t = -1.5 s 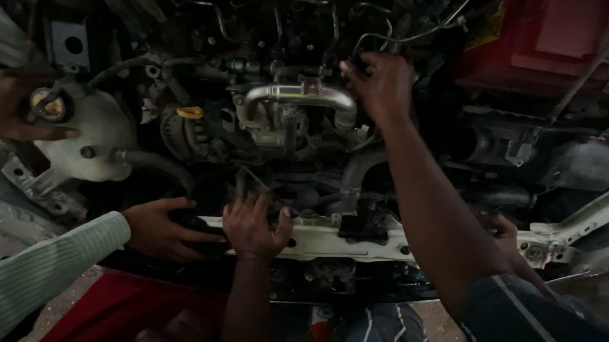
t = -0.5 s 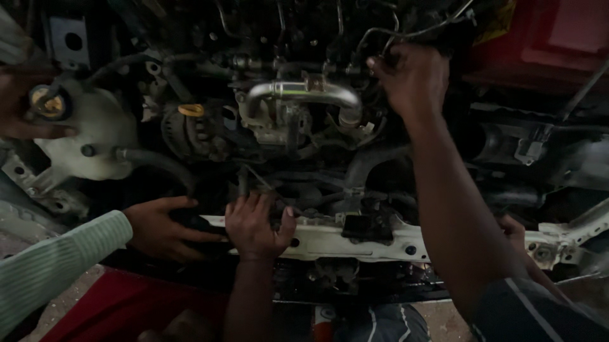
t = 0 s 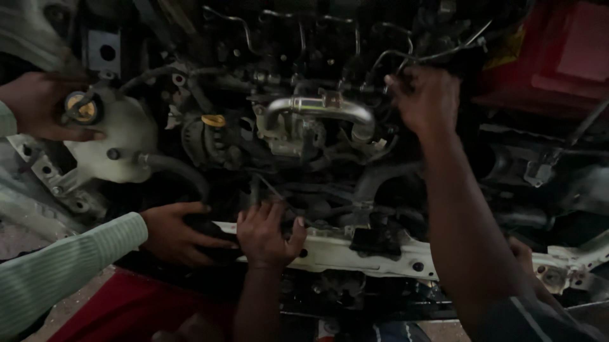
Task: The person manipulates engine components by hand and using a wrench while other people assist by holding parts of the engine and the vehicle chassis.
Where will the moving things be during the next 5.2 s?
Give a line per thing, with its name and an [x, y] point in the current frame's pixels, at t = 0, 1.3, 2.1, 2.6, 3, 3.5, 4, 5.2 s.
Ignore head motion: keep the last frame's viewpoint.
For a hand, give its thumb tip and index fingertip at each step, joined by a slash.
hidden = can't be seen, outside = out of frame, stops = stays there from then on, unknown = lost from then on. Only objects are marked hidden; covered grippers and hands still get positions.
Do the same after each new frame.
right hand: [388, 79]/[405, 73] [306, 39]/[299, 24] unknown

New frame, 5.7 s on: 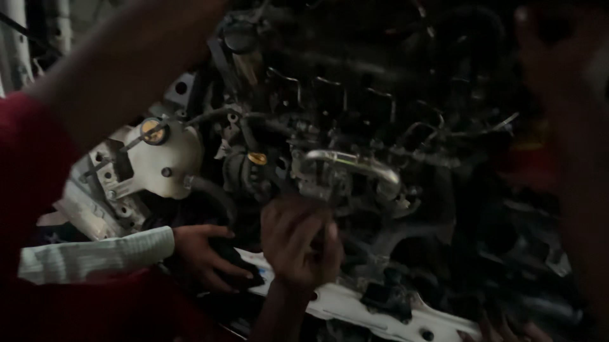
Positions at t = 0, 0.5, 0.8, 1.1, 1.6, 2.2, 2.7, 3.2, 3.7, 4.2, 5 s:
left hand: [329, 221]/[328, 215] [272, 43]/[273, 27] [295, 30]/[294, 21] [291, 7]/outside [318, 27]/[316, 9] [332, 6]/outside outside/[357, 0] [355, 179]/[346, 170] [381, 267]/[370, 251] [379, 278]/[361, 256] [314, 73]/[313, 56]
right hand: [536, 32]/[542, 22] [545, 28]/[541, 25] [545, 24]/[541, 21] [546, 21]/[547, 12] [542, 56]/[550, 31] [548, 72]/[561, 52] [528, 30]/[537, 25] unknown

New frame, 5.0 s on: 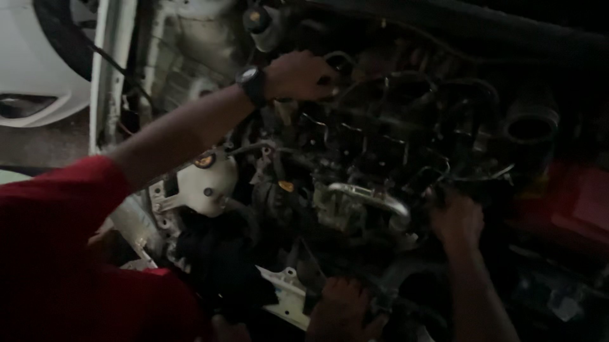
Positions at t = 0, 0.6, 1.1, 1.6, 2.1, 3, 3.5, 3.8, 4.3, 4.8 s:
silver combination wrench: hidden hidden hidden hidden [498, 234] [443, 217] [406, 185] [430, 202] [432, 206] [415, 190]
left hand: [331, 106]/[331, 92] [244, 134]/[248, 132] [209, 201]/[218, 190] [360, 291]/[354, 267] [383, 300]/[363, 279] stops
right hand: [427, 193]/[439, 191] outside outside unknown

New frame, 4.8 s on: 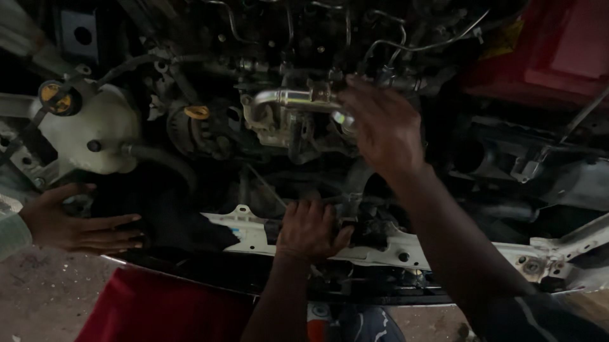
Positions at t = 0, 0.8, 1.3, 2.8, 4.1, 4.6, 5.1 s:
silver combination wrench: [360, 100] hidden hidden [408, 117] [396, 105] [384, 107] [372, 109]
left hand: [349, 227]/[328, 208] [348, 226]/[329, 206] [342, 225]/[320, 212] [347, 229]/[322, 214] [350, 231]/[323, 214] [356, 244]/[329, 242] [354, 232]/[325, 236]
right hand: [353, 110]/[345, 95] [267, 51]/[281, 76] [257, 43]/[265, 60] [389, 155]/[412, 153] [384, 177]/[401, 163] [368, 94]/[384, 115] [360, 162]/[381, 161]

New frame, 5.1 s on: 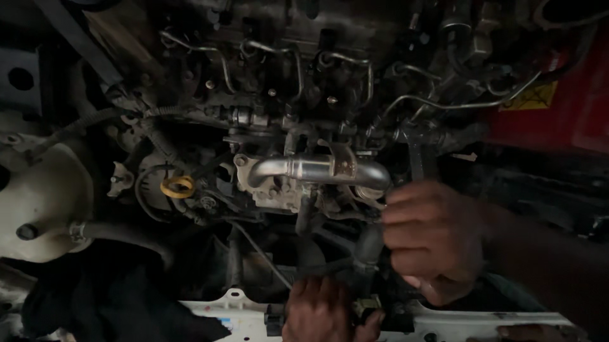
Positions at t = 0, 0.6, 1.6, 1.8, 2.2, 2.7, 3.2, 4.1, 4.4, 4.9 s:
silver combination wrench: [420, 185] [420, 166] hidden hidden hidden [433, 222] [436, 203] [468, 238] [499, 250] outside
left hand: [377, 308]/[337, 304] [355, 304]/[331, 305] [377, 301]/[334, 298] [375, 280]/[339, 272] [371, 279]/[340, 270] [363, 282]/[336, 273] [364, 283]/[333, 277] [363, 283]/[332, 274] [363, 284]/[333, 278] [368, 284]/[334, 276]
right hand: [409, 257]/[434, 255] [377, 245]/[429, 251] [350, 214]/[379, 217] [372, 208]/[386, 213] [376, 272]/[389, 260] [432, 287]/[441, 273] [446, 268]/[447, 251] [484, 274]/[465, 261] [534, 276]/[517, 279] outside

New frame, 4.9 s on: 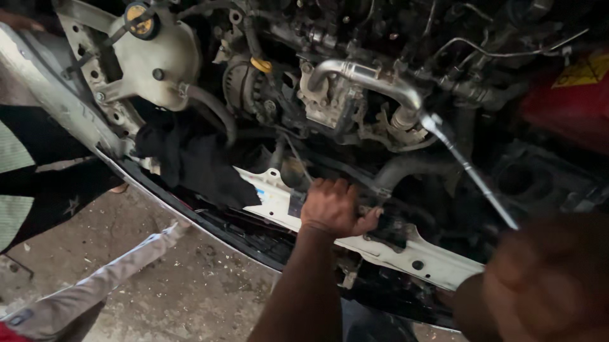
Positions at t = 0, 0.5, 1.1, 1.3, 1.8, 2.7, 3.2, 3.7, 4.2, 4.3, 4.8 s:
silver combination wrench: [483, 188] [470, 190] [417, 204] [418, 207] [430, 193] [422, 204] [424, 206] [411, 210] [409, 203] [408, 200] hidden
left hand: [377, 211]/[348, 200] [378, 208]/[350, 197] [354, 219]/[338, 196] [265, 228]/[256, 210] [201, 187]/[207, 175] [367, 117]/[361, 136] outside outside outside outside outside
right hand: [522, 262]/[522, 263] [455, 298]/[474, 302] [398, 189]/[405, 205] [397, 186]/[403, 186] [423, 173]/[427, 171] [419, 188]/[417, 201] [420, 190]/[418, 208] [407, 196]/[409, 206] [407, 189]/[411, 194] [410, 185]/[413, 191] [414, 167]/[416, 177]

